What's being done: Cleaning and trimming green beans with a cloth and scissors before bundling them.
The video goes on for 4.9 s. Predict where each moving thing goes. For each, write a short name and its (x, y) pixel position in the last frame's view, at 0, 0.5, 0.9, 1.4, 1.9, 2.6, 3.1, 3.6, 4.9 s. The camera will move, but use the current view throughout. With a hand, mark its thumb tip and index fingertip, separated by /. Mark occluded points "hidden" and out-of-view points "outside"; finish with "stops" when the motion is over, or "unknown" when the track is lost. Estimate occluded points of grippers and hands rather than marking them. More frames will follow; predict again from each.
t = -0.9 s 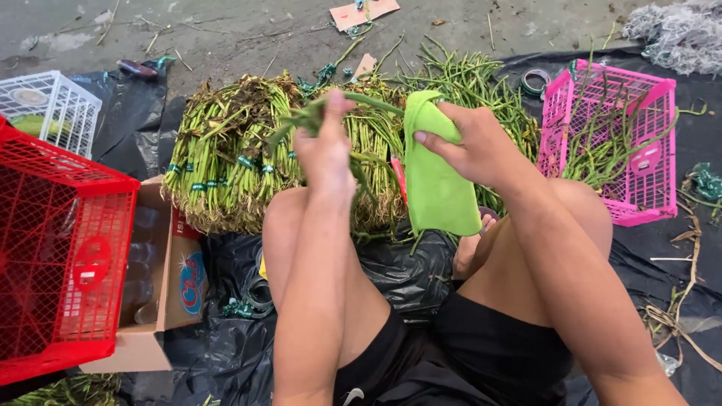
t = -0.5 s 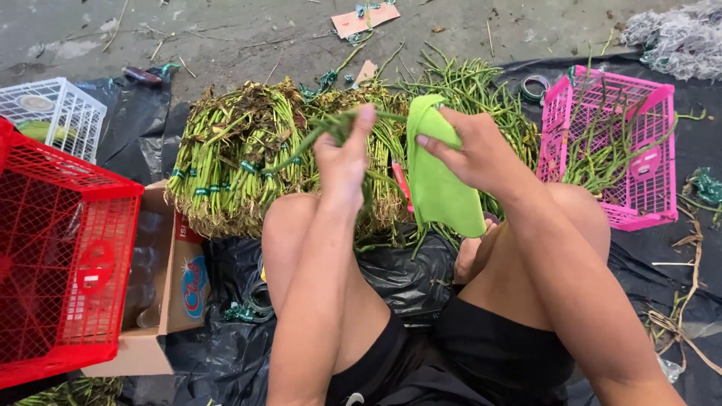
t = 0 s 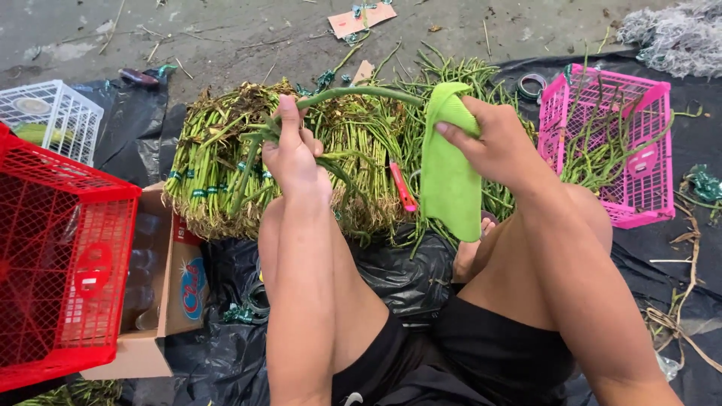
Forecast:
lime green cloth: (450, 165) (426, 170) (460, 142) (453, 187) (435, 195) (435, 191) (435, 211) stops
bunch of long green beans: (302, 124) (343, 122) (369, 132) (361, 129) (389, 145) (382, 136) (385, 141) (391, 143) (374, 148)
left hand: (278, 97)/(293, 103) (367, 101)/(375, 117) (401, 134)/(401, 141) (381, 119)/(385, 117) (406, 135)/(416, 140) (386, 114)/(399, 127) (389, 120)/(399, 137) (396, 121)/(406, 136) (313, 106)/(336, 115)
right hand: (440, 128)/(459, 135) (431, 107)/(415, 89) (513, 59)/(486, 64) (426, 120)/(427, 148) (407, 134)/(418, 156) (413, 127)/(421, 141) (416, 127)/(405, 138) (411, 119)/(419, 138) (383, 164)/(382, 149)

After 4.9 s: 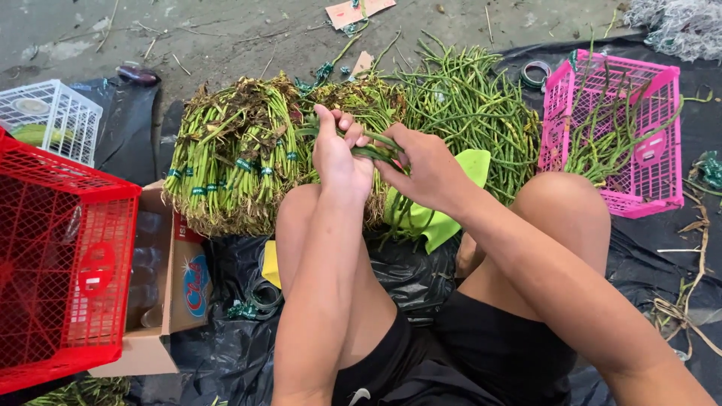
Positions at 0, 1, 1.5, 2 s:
bunch of long green beans: (372, 147) (370, 138) (374, 145) (407, 124)
left hand: (310, 105)/(334, 114) (314, 111)/(337, 111) (317, 103)/(339, 105) (392, 110)/(409, 111)
right hand: (381, 164)/(380, 148) (395, 142)/(387, 142) (430, 107)/(425, 100) (406, 133)/(409, 122)

